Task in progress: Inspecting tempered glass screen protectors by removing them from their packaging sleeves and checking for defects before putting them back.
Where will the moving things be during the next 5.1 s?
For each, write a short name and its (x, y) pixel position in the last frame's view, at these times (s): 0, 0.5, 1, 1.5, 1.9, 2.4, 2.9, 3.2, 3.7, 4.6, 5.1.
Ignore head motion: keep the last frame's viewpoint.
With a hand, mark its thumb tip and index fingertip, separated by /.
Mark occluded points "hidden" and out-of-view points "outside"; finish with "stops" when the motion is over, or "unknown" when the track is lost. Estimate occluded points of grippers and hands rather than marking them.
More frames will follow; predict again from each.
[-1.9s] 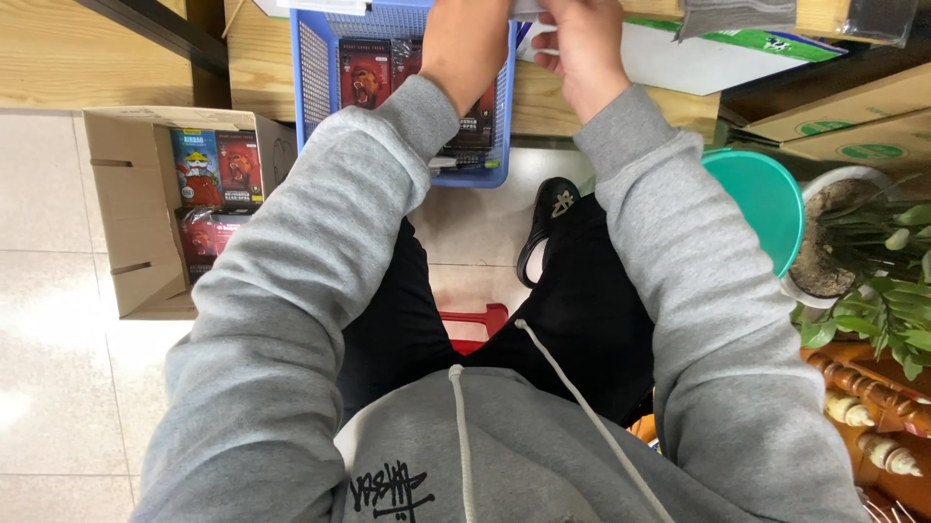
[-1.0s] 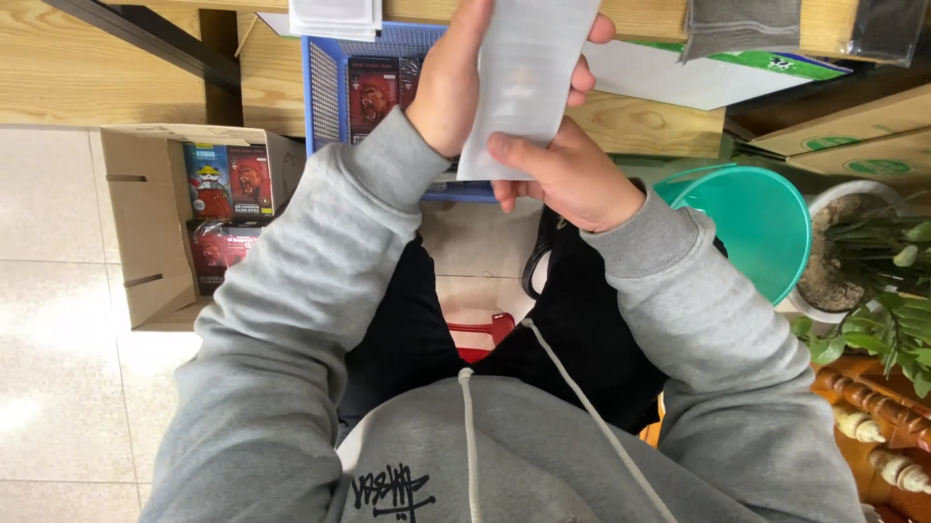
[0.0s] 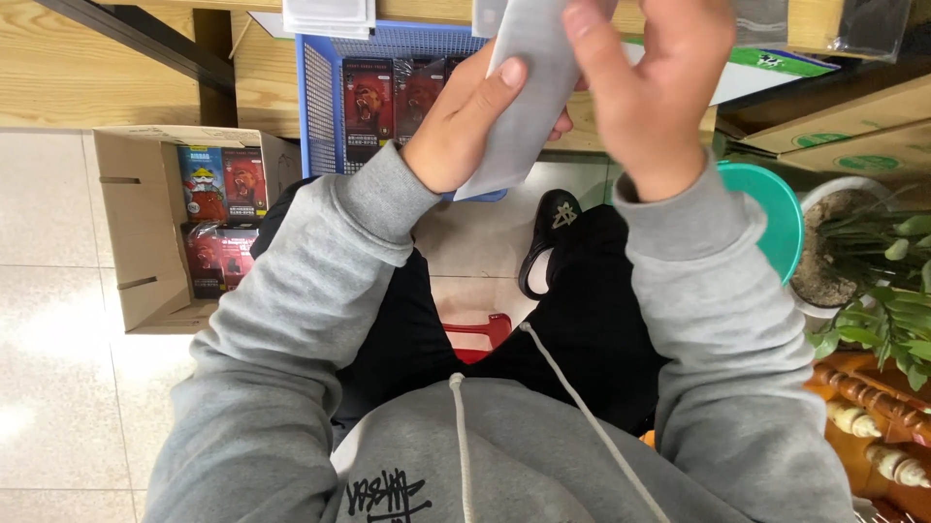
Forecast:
white paper sleeve: (527, 90) (534, 110) (534, 117) (536, 123) (532, 126) (538, 122) (551, 127) (567, 137) (561, 151) (478, 146) (463, 164)
tempered glass screen protector with panda print: hidden (582, 39) hidden hidden hidden hidden hidden (668, 40) (670, 63) (532, 108) (495, 91)
left hand: (519, 64)/(566, 56) (538, 89)/(582, 74) (546, 93)/(581, 99) (543, 94)/(577, 124) (543, 96)/(572, 121) (544, 97)/(575, 134) (545, 118)/(577, 157) (554, 144)/(602, 158) (549, 114)/(616, 161) (488, 65)/(569, 94) (443, 38)/(517, 30)

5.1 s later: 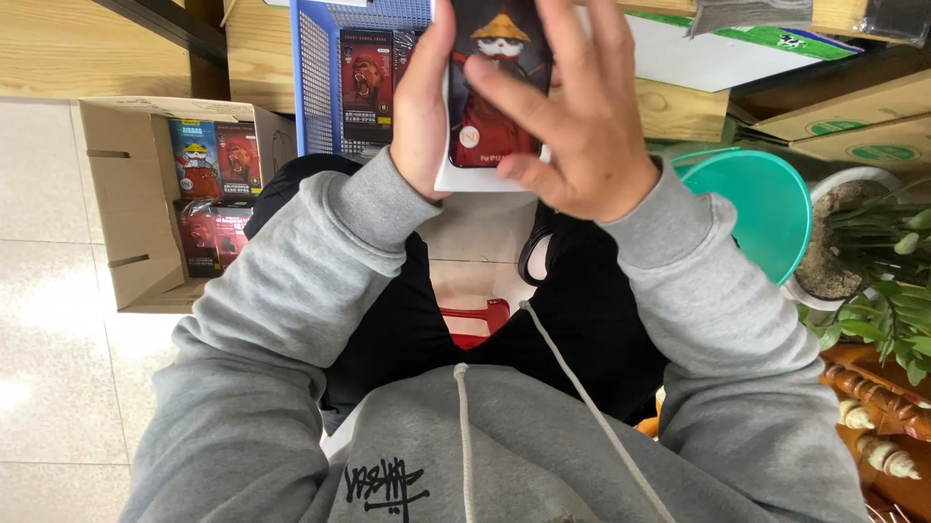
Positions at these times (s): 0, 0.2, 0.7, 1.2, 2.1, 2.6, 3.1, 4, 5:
white paper sleeve: (463, 145) (438, 138) (460, 160) (471, 123) (471, 155) (501, 109) (467, 123) (468, 107) (412, 100)
tempered glass screen protector with panda print: (499, 65) (476, 51) (514, 79) (526, 86) (529, 100) (541, 113) (529, 83) (521, 97) (437, 34)
left hand: (444, 4)/outside outside (466, 27)/(532, 2) (488, 32)/(568, 59) (494, 30)/(576, 20) (530, 68)/(588, 130) (489, 33)/(576, 45) (494, 24)/(569, 40) outside
right hand: (508, 172)/(472, 64) (484, 225)/(429, 130) (529, 153)/(492, 45) (566, 127)/outside (539, 151)/(509, 28) (593, 102)/outside unknown

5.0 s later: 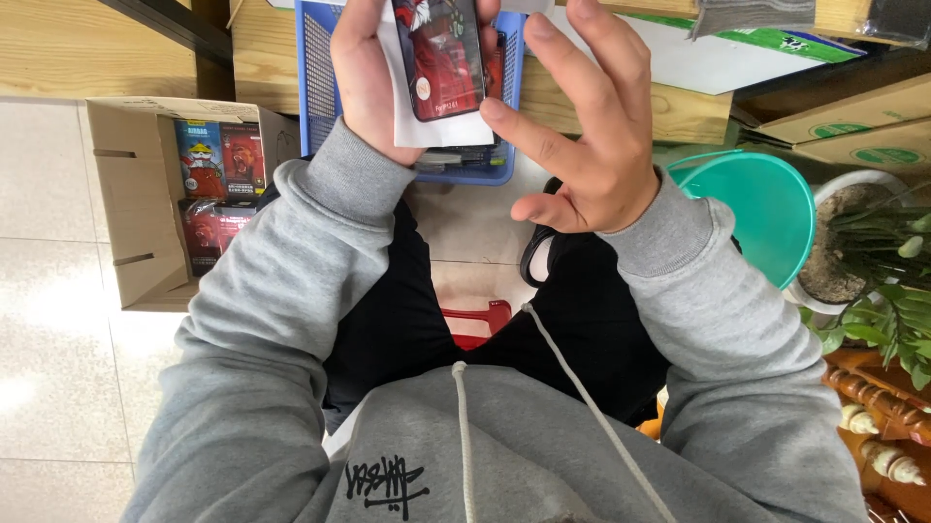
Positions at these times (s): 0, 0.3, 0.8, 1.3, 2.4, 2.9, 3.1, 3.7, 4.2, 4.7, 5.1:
white paper sleeve: (415, 102) (423, 120) (437, 125) (440, 105) (438, 105) (433, 120) (433, 120) (442, 102) (478, 81) (519, 83) (530, 84)
tempered glass screen protector with panda print: (439, 36) (443, 33) (464, 43) (475, 39) (447, 27) (441, 33) (441, 32) (479, 44) (524, 81) (553, 112) (561, 94)
left hand: outside outside outside outside outside outside outside outside (513, 89)/(551, 34) (556, 188)/(573, 78) (571, 189)/(576, 25)
right hand: (527, 223)/(481, 107) (517, 214)/(474, 101) (500, 229)/(449, 124) (503, 236)/(450, 135) (558, 199)/(512, 90) (561, 199)/(522, 86) (559, 207)/(518, 93) (538, 248)/(482, 142) (554, 223)/(494, 115) (593, 178)/(543, 75) (606, 125)/(594, 12)

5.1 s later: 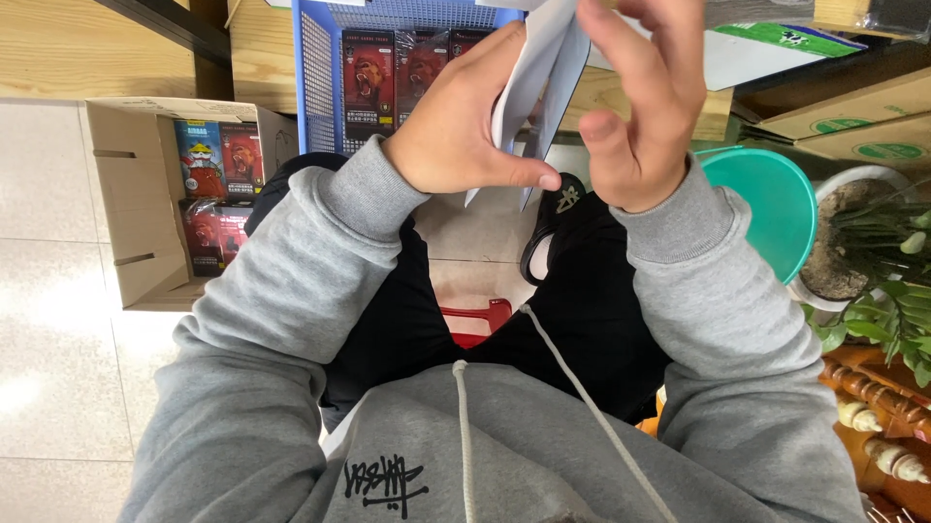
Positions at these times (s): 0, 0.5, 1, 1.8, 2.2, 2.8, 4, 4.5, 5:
white paper sleeve: (524, 80) (513, 79) (482, 59) (490, 67) (490, 67) (496, 60) (529, 48) (528, 57) (537, 55)
tempered glass screen protector with panda print: (556, 90) (562, 75) (618, 82) (620, 78) (615, 82) (615, 87) (630, 68) (616, 76) (597, 73)
left hand: (566, 186)/(570, 20) (565, 156)/outside (502, 50)/(523, 20) (497, 39)/(532, 25) (499, 39)/(532, 35) (498, 43)/(542, 31) (526, 56)/(518, 80) (519, 58)/(510, 83) (499, 77)/(535, 39)
right hand: (599, 120)/(586, 6) (596, 57)/outside (720, 0)/outside (731, 36)/(583, 4) (718, 47)/(570, 11) (715, 4)/(568, 7) (692, 57)/outside (628, 117)/outside (604, 105)/outside

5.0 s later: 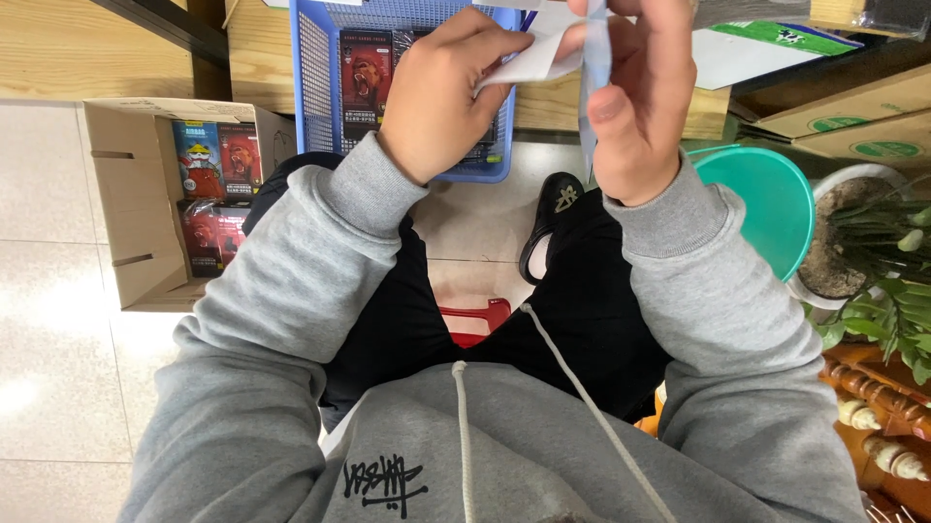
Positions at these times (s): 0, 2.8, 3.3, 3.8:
white paper sleeve: (535, 52) (506, 78) (508, 81) (510, 98)
tempered glass screen protector with panda print: (595, 70) (647, 45) (578, 124) (597, 100)
left hand: (498, 75)/(533, 36) (539, 113)/outside (516, 112)/outside (541, 127)/(524, 91)
right hand: (603, 101)/outside (724, 50)/outside (617, 80)/(562, 16) (641, 36)/(604, 14)

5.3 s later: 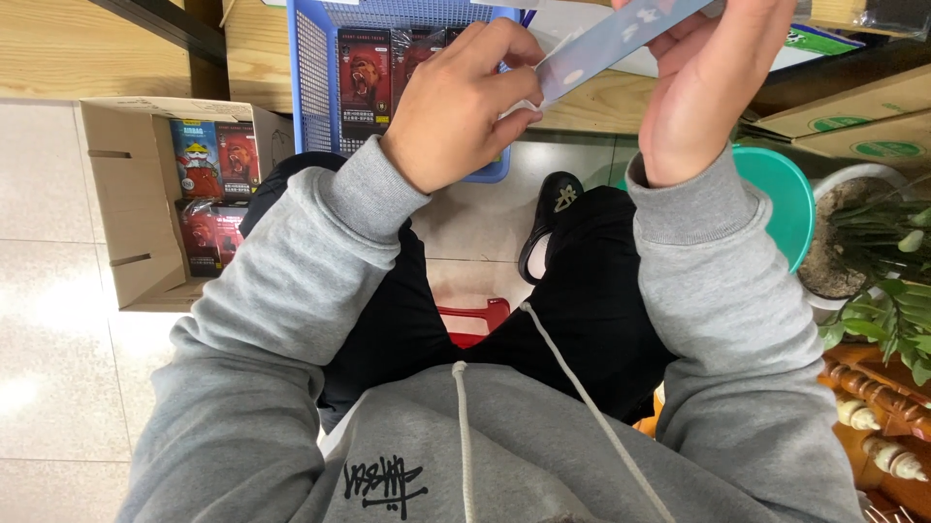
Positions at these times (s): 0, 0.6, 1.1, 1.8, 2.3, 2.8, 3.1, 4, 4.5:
white paper sleeve: (521, 105) (513, 123) (504, 123) (513, 73) (503, 60) (511, 91) (506, 106) (515, 90) (464, 75)
tempered glass screen protector with panda print: (618, 36) (613, 31) (597, 36) (580, 32) (561, 30) hidden hidden hidden hidden
left hand: (531, 105)/(527, 97) (535, 87)/(519, 84) (511, 85)/(513, 78) (522, 66)/(543, 27) (520, 55)/(522, 51) (522, 41)/(520, 41) (527, 45)/(519, 58) (517, 33)/(522, 44) outside/(381, 30)
right hand: outside outside outside outside (614, 15)/outside (552, 39)/(557, 13) (544, 52)/(548, 51) (521, 69)/(528, 41) (473, 174)/(480, 199)

